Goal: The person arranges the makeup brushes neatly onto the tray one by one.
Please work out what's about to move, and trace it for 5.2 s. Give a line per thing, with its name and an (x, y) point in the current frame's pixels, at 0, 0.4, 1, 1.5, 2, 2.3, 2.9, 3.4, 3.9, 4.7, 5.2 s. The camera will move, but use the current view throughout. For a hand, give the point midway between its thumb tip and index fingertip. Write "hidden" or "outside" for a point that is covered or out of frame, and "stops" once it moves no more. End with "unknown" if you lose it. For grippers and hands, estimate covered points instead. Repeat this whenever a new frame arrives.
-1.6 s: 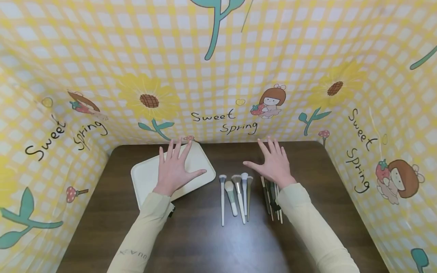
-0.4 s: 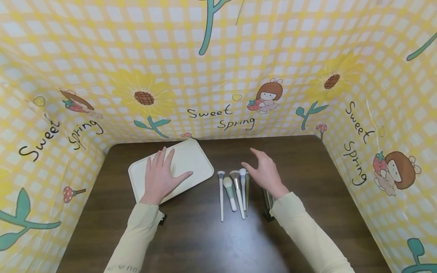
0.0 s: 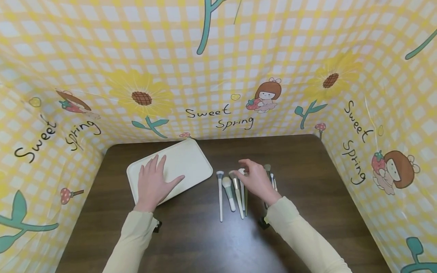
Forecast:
slim white brush with gray bristles: (221, 195) (221, 195) (220, 195) (219, 195) (221, 191) (221, 192) (221, 192) (220, 192) (219, 190) (213, 179) (207, 171)
left hand: (167, 166) (152, 173) (127, 194) (124, 188) (122, 182) (121, 181) (136, 181) (139, 189) stops
right hand: (228, 166) (220, 177) (211, 198) (213, 195) (216, 193) (215, 194) (215, 194) (214, 196) (213, 196) (207, 184) (201, 175)

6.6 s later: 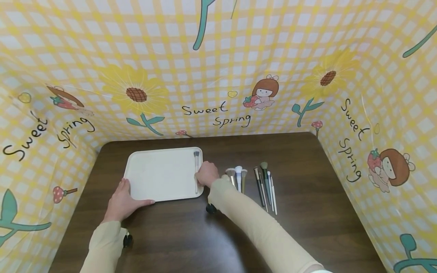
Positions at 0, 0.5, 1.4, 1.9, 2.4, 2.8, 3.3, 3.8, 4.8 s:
short mint-green powder brush: (227, 181) (227, 181) (227, 181) (227, 181) (227, 181) (227, 181) (227, 181) (227, 181) (226, 194)
right hand: (193, 177) (193, 178) (192, 166) (196, 160) (206, 154) (213, 152) (218, 161) (220, 178) (221, 194)

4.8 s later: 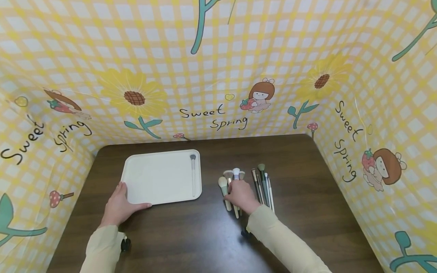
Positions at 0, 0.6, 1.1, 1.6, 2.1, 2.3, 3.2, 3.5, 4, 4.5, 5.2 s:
short mint-green powder brush: (225, 193) (220, 193) (217, 193) (216, 193) (215, 191) (214, 189) (211, 181) (208, 180) (200, 181) (193, 179) (188, 175)
right hand: (219, 195) (214, 196) (211, 194) (209, 196) (208, 194) (208, 193) (205, 183) (202, 183) (195, 185) (187, 183) (182, 180)

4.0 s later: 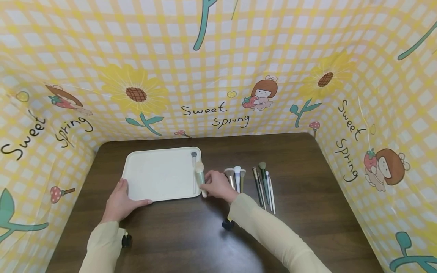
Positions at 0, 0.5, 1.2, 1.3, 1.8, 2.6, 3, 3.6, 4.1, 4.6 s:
short mint-green powder brush: (201, 179) (195, 177) (189, 173) stops
right hand: (196, 182) (188, 180) (183, 178) (182, 178) (182, 177) (182, 177) (182, 177) (180, 169) (187, 161) (193, 157)

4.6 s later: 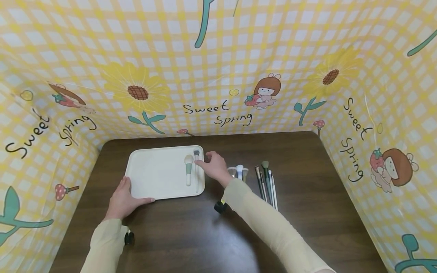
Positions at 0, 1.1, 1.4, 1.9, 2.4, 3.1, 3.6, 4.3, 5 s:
fan brush with gold ferrule and cream handle: (234, 176) (234, 176) (234, 176) (234, 176) (234, 176) (233, 192) (232, 193) (227, 192) (222, 189)
right hand: (195, 156) (215, 154) (220, 159) (225, 168) (227, 180) (227, 188) (227, 190) (222, 191) (214, 193)

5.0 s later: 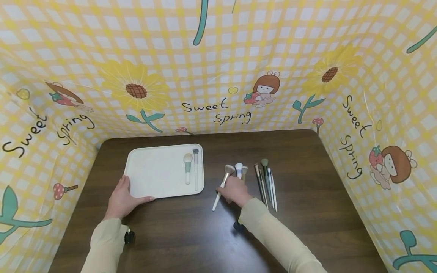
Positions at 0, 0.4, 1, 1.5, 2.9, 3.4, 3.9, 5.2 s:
fan brush with gold ferrule and cream handle: (221, 187) (222, 187) (225, 183) (225, 178) (223, 178) (215, 175) (208, 174) (200, 169)
right hand: (214, 191) (214, 191) (216, 186) (217, 182) (215, 183) (208, 182) (201, 185) (192, 182)

